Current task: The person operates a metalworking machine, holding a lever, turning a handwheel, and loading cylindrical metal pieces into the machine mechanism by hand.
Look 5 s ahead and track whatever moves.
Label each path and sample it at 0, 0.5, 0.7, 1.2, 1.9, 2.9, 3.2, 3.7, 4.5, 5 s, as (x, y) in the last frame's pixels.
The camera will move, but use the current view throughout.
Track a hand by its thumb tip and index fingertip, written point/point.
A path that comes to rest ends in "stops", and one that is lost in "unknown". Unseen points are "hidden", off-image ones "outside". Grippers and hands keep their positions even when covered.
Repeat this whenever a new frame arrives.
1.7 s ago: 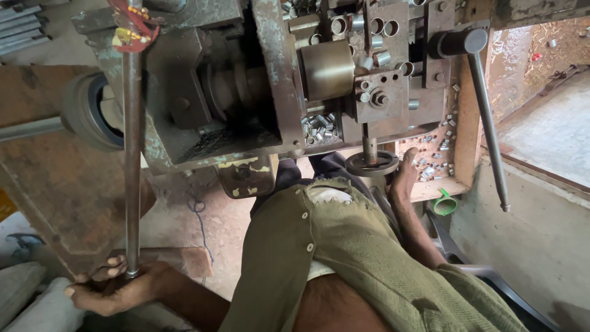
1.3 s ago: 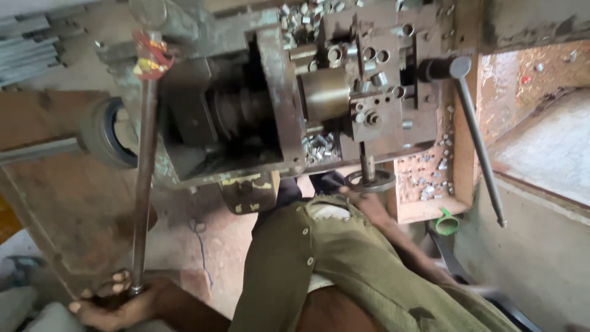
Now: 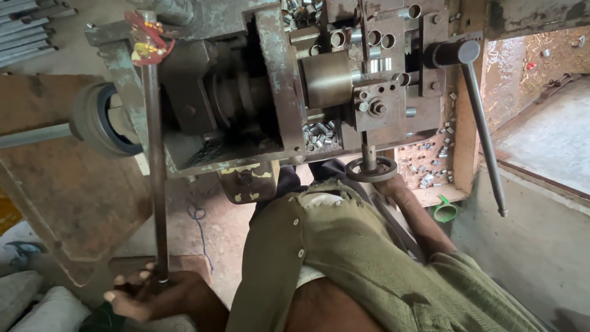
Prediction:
long metal lever with red cloth: (157, 157) (146, 161) (148, 159) (136, 160) stops
left hand: (147, 270)/(113, 294) (128, 274)/(93, 298) (128, 272)/(91, 296) (112, 265)/(69, 296) (116, 271)/(78, 293) (121, 279)/(78, 297) (134, 263)/(82, 295) (123, 266)/(82, 299) (109, 270)/(72, 296) (104, 278)/(71, 295)
right hand: (359, 173)/(355, 166) (345, 175)/(346, 173) (345, 173)/(343, 170) (354, 190)/(348, 187) (405, 167)/(381, 175) (410, 161)/(391, 185) (345, 180)/(344, 179) (354, 181)/(350, 177) (350, 183)/(348, 175) (410, 163)/(393, 186)

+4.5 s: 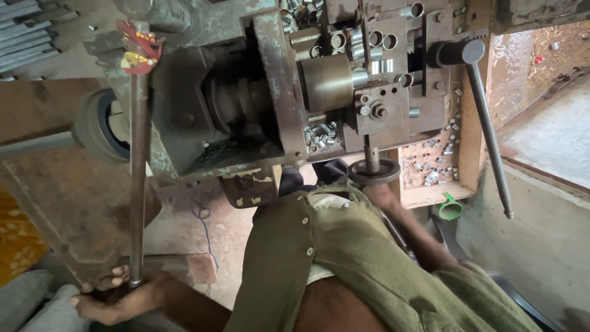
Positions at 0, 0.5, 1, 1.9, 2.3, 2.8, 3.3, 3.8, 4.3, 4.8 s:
left hand: (113, 272)/(77, 299) (109, 279)/(76, 296) (116, 272)/(79, 301) (137, 270)/(99, 303) (119, 266)/(80, 296) (119, 268)/(83, 292) (116, 270)/(81, 297) (117, 267)/(82, 294) (133, 269)/(95, 301) (119, 269)/(84, 297)
right hand: (356, 180)/(354, 172) (419, 161)/(401, 184) (417, 158)/(396, 181) (371, 177)/(356, 169) (378, 185)/(371, 185) (411, 164)/(384, 169) (415, 156)/(400, 180) (379, 169)/(375, 167) (363, 172)/(359, 167) (360, 179)/(361, 170)

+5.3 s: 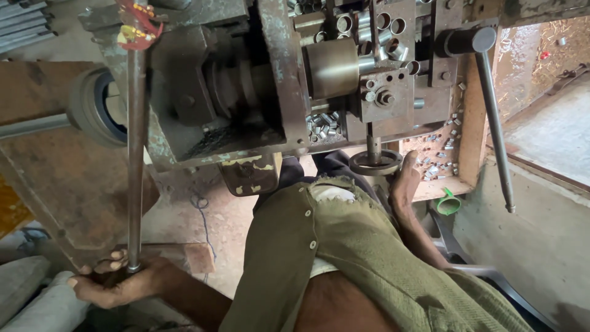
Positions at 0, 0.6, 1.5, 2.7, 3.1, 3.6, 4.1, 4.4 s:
left hand: (107, 258)/(72, 281) (116, 257)/(80, 282) (119, 262)/(85, 284) (93, 283)/(74, 275) (107, 264)/(75, 282) (121, 258)/(86, 286) (119, 257)/(78, 282) (86, 291)/(67, 270)
right hand: (416, 153)/(390, 168) (389, 163)/(377, 171) (358, 168)/(355, 160) (422, 150)/(400, 174) (361, 169)/(360, 168) (360, 178)/(353, 179) (374, 179)/(367, 179) (362, 164)/(363, 159)

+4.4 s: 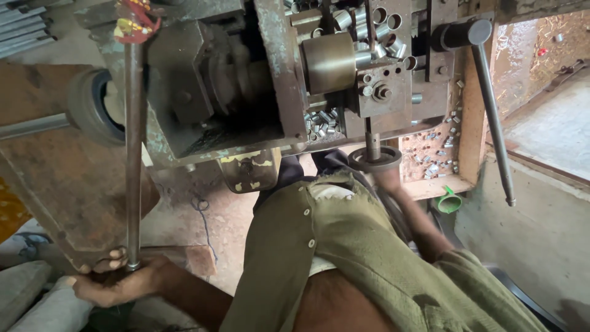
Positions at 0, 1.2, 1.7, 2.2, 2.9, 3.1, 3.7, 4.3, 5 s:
long metal lever with red cloth: (134, 141) (136, 141) (134, 142) (138, 139) (133, 141) (136, 140) (134, 139) (146, 144) (134, 141)
left hand: (85, 289)/(66, 268) (105, 257)/(72, 277) (116, 252)/(80, 278) (114, 251)/(80, 275) (75, 286)/(85, 261) (74, 284)/(89, 260) (109, 263)/(81, 270) (134, 251)/(98, 282) (87, 281)/(81, 265)
right hand: (361, 161)/(362, 156) (368, 163)/(363, 175) (362, 175)/(356, 176) (372, 176)/(365, 177) (417, 146)/(387, 162) (420, 146)/(398, 170) (353, 160)/(353, 156) (370, 161)/(362, 160) (368, 164)/(363, 170)

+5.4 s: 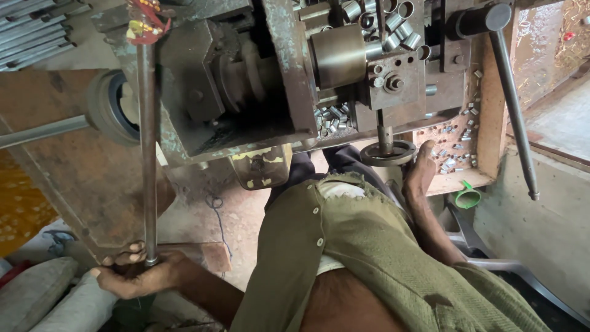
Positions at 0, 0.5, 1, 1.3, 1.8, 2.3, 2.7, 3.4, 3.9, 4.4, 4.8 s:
long metal lever with red cloth: (148, 141) (147, 142) (149, 142) (160, 143) (150, 140) (153, 141) (152, 142) (151, 142) (152, 143) (152, 147) (155, 143)
left hand: (108, 277)/(101, 259) (106, 278)/(101, 262) (132, 251)/(101, 267) (153, 249)/(117, 277) (132, 255)/(103, 268) (100, 278)/(109, 256) (116, 273)/(103, 263) (128, 260)/(102, 271) (133, 257)/(101, 278) (127, 264)/(98, 272) (117, 272)/(102, 262)
right hand: (433, 143)/(412, 166) (422, 145)/(406, 164) (397, 168)/(390, 169) (374, 160)/(366, 154) (393, 158)/(388, 156) (434, 144)/(408, 162) (437, 139)/(414, 165) (396, 168)/(388, 170) (376, 166)/(370, 162) (379, 162)/(372, 166) (436, 142)/(415, 167)

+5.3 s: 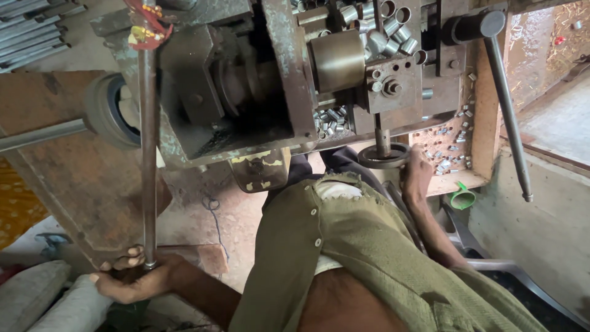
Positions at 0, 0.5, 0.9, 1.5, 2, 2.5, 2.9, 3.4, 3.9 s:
left hand: (103, 284)/(100, 263) (126, 257)/(95, 274) (140, 257)/(107, 281) (107, 281)/(100, 262) (95, 282)/(106, 259) (93, 280)/(106, 258) (120, 265)/(99, 274) (111, 274)/(92, 269) (93, 283)/(108, 262)
right hand: (412, 149)/(397, 170) (390, 170)/(382, 171) (374, 160)/(370, 156) (379, 160)/(374, 173) (433, 144)/(413, 169) (365, 159)/(363, 163) (380, 173)/(377, 172) (374, 169)/(370, 169) (399, 157)/(387, 165)

